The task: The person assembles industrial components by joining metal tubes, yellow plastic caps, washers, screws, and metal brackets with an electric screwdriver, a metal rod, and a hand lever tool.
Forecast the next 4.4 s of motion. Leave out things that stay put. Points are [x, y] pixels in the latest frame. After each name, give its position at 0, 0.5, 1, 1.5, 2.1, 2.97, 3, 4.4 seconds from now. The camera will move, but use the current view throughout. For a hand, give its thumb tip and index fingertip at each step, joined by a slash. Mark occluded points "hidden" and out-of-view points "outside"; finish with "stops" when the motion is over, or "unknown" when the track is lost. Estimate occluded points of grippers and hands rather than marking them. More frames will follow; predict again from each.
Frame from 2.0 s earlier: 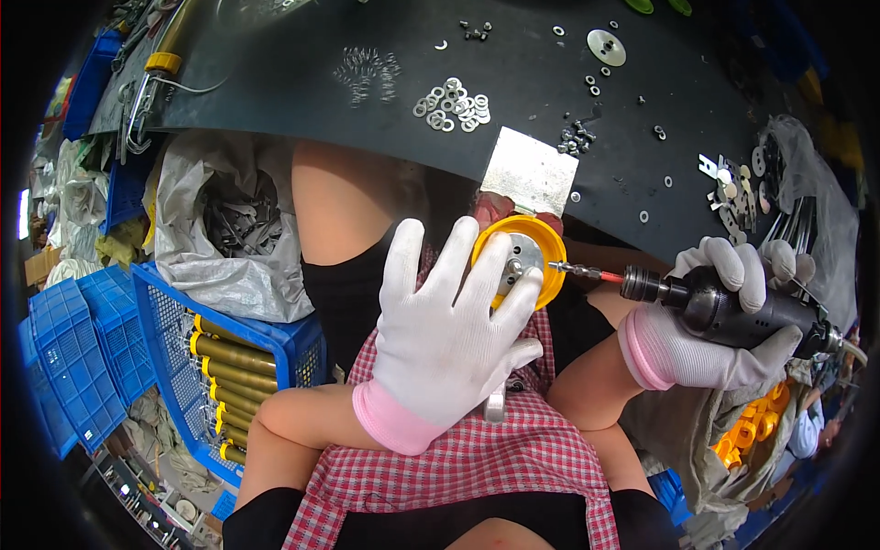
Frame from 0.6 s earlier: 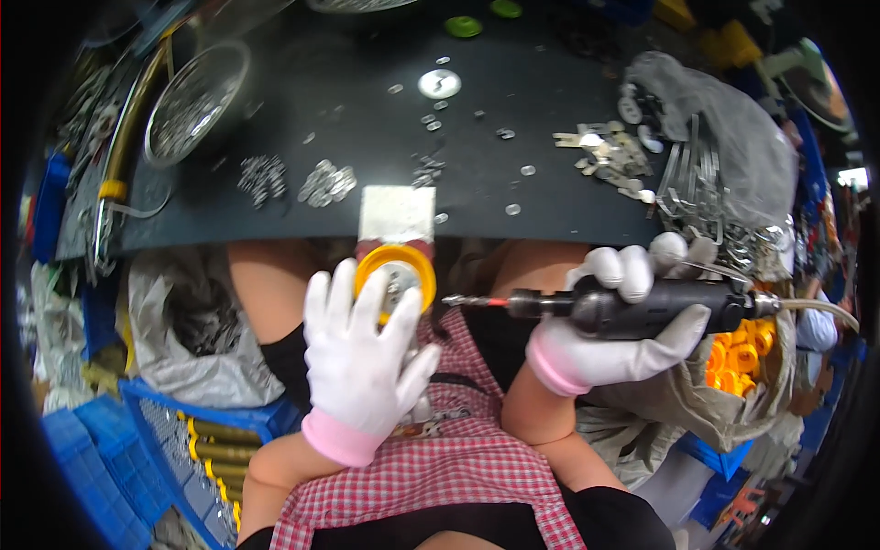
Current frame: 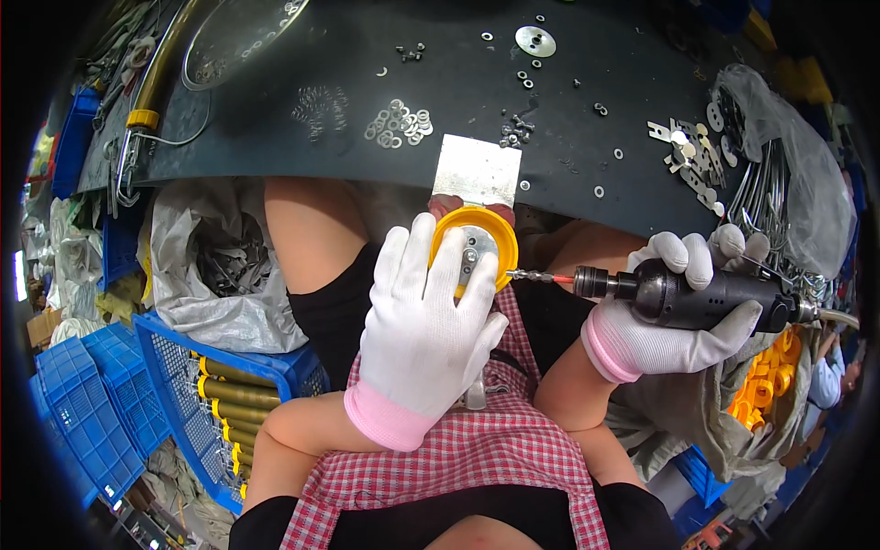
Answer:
black electric screwdriver: [694, 298] [708, 277] [594, 461] [705, 345] [666, 281] [540, 136] [541, 140] [804, 372]
left hand: [480, 318]/[489, 261] [481, 295]/[489, 245] [474, 275]/[486, 234] [478, 289]/[487, 252] [491, 299]/[482, 251] [484, 252]/[464, 233] [485, 253]/[467, 236] [515, 169]/[523, 137]
right hand: [753, 325]/[760, 238] [772, 313]/[778, 239] [682, 537]/[753, 420] [764, 415]/[799, 348] [734, 331]/[754, 242] [470, 117]/[526, 7] [462, 128]/[518, 8] [834, 410]/[864, 291]

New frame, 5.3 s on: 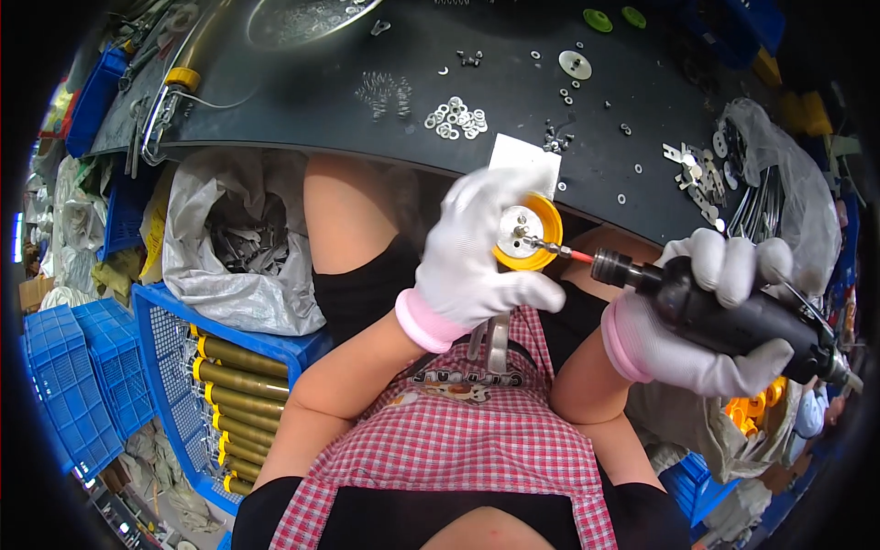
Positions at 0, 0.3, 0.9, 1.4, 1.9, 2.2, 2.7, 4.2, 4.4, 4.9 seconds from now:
black electric screwdriver: [715, 313] [677, 277] [655, 197] [651, 120] [624, 160] stops
green plastic disc: [634, 16] [634, 16] [634, 16] [634, 16] [634, 16] [654, 54] [694, 184] [514, 347] [519, 348] [530, 351]
left hand: [536, 277]/[524, 172] [553, 274]/[524, 152] [553, 261]/[526, 157] [527, 231]/[506, 156] [448, 132]/[445, 126] [463, 117]/[460, 112] [512, 225]/[511, 217] [469, 242]/[466, 241] [480, 258]/[476, 257] [470, 252]/[470, 254]
right hand: [782, 359]/[785, 263] [722, 323]/[747, 209] [573, 207]/[629, 71] [629, 144]/[656, 132] [627, 107]/[641, 103] [628, 22]/[629, 9] [728, 191]/[687, 146] [496, 310]/[494, 283] [510, 306]/[510, 292] [509, 309]/[508, 295]

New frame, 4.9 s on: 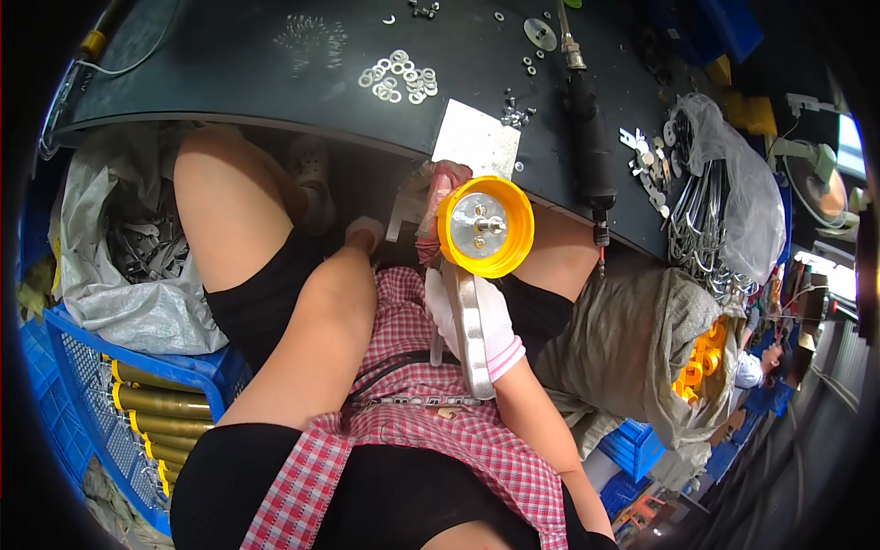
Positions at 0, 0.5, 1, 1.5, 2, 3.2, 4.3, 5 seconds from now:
black electric screwdriver: [590, 144] [590, 144] [590, 144] [577, 110] [568, 169] [604, 157] [662, 136] [662, 136]
green plastic disc: [471, 349] [484, 351] [517, 219] [485, 216] [480, 234] [483, 227] [499, 213] [497, 210]
left hand: [375, 230]/[375, 231] [358, 226]/[357, 224] [567, 282]/[602, 153] [510, 236]/[514, 187] [511, 280]/[506, 195] [513, 269]/[497, 192] [549, 258]/[528, 179] [536, 252]/[522, 171]
right hand: [436, 300]/[434, 284] [442, 320]/[435, 296] [553, 131]/[571, 88] [567, 132]/[596, 93] [518, 77]/[535, 71] [586, 110]/[589, 103] [568, 277]/[566, 226] [537, 236]/[551, 233]

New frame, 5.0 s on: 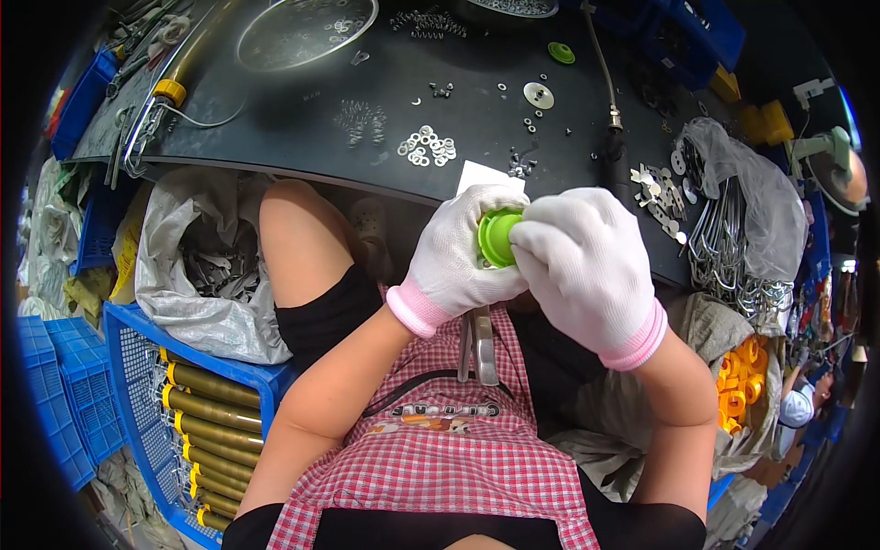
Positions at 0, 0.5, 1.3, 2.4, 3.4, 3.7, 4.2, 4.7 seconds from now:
green plastic disc: [503, 238] [507, 240] [510, 248] [510, 242] [454, 258] [443, 256] [445, 251] [475, 253]
left hand: [536, 270]/[519, 208] [518, 289]/[497, 186] [518, 291]/[500, 181] [509, 289]/[491, 189] [492, 275]/[497, 220] [505, 287]/[459, 191] [499, 279]/[459, 193] [516, 280]/[501, 213]
right hand: [527, 251]/[530, 244] [540, 260]/[541, 173] [510, 281]/[506, 157] [566, 249]/[548, 155] [685, 248]/[678, 236] [698, 257]/[698, 254] [737, 242]/[730, 231] [743, 251]/[734, 244]

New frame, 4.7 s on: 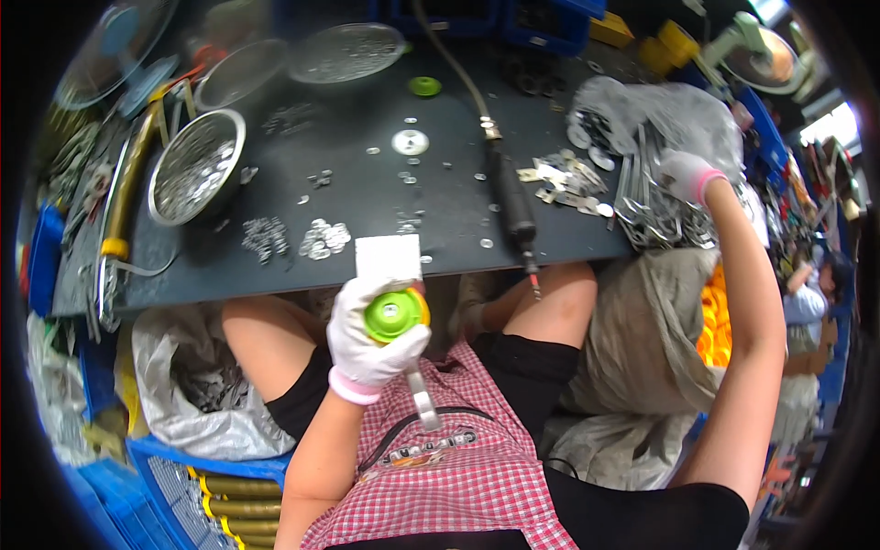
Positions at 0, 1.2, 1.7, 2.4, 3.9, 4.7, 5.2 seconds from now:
green plastic disc: [392, 315] [384, 316] [400, 316] [409, 313] [403, 309] [409, 307] [393, 309]
left hand: [426, 330]/[388, 281] [418, 330]/[375, 280] [434, 327]/[390, 279] [440, 327]/[405, 297] [450, 324]/[384, 249] [451, 333]/[394, 252] [448, 349]/[357, 256]
right hand: [676, 184]/[664, 182] [528, 180]/[528, 165] [452, 170]/[452, 159] [439, 311]/[408, 301] [444, 307]/[407, 297] [423, 259]/[411, 252] [416, 263]/[376, 209]

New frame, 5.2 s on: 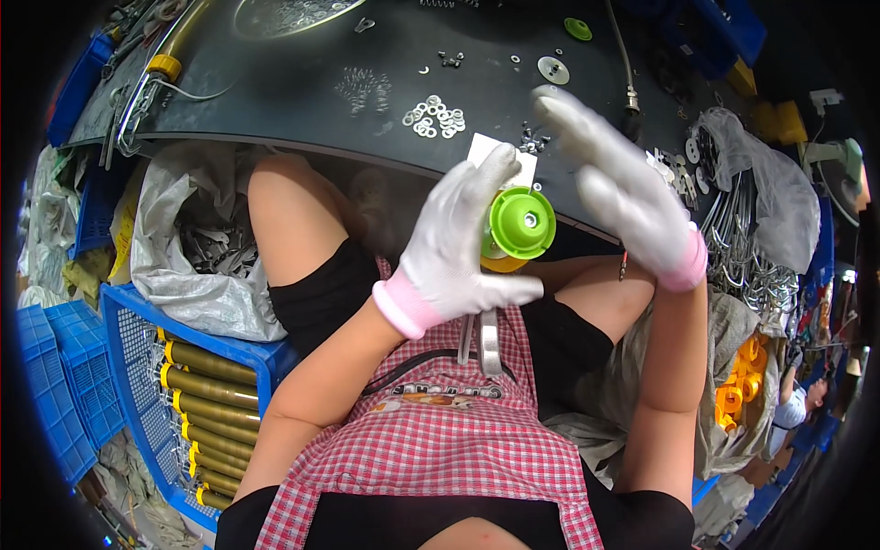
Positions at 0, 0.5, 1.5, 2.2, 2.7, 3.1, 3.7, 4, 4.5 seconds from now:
yellow cap with metal lever and rod: [505, 253] [498, 242] hidden [785, 451] [804, 95] [478, 146] [414, 148] [469, 160] [538, 257]
green plastic disc: [523, 223] [525, 222] hidden hidden hidden hidden [795, 61] [819, 126] [801, 273]
left hand: [534, 291]/[504, 147] [538, 261]/[498, 137] [352, 220]/[359, 212] [243, 192]/[245, 207] [377, 268]/[364, 332] [382, 257]/[376, 278] [351, 257]/[350, 236] [391, 255]/[372, 271] [460, 306]/[448, 293]
right hand: [583, 185]/[549, 111] [560, 229]/[550, 151] unknown

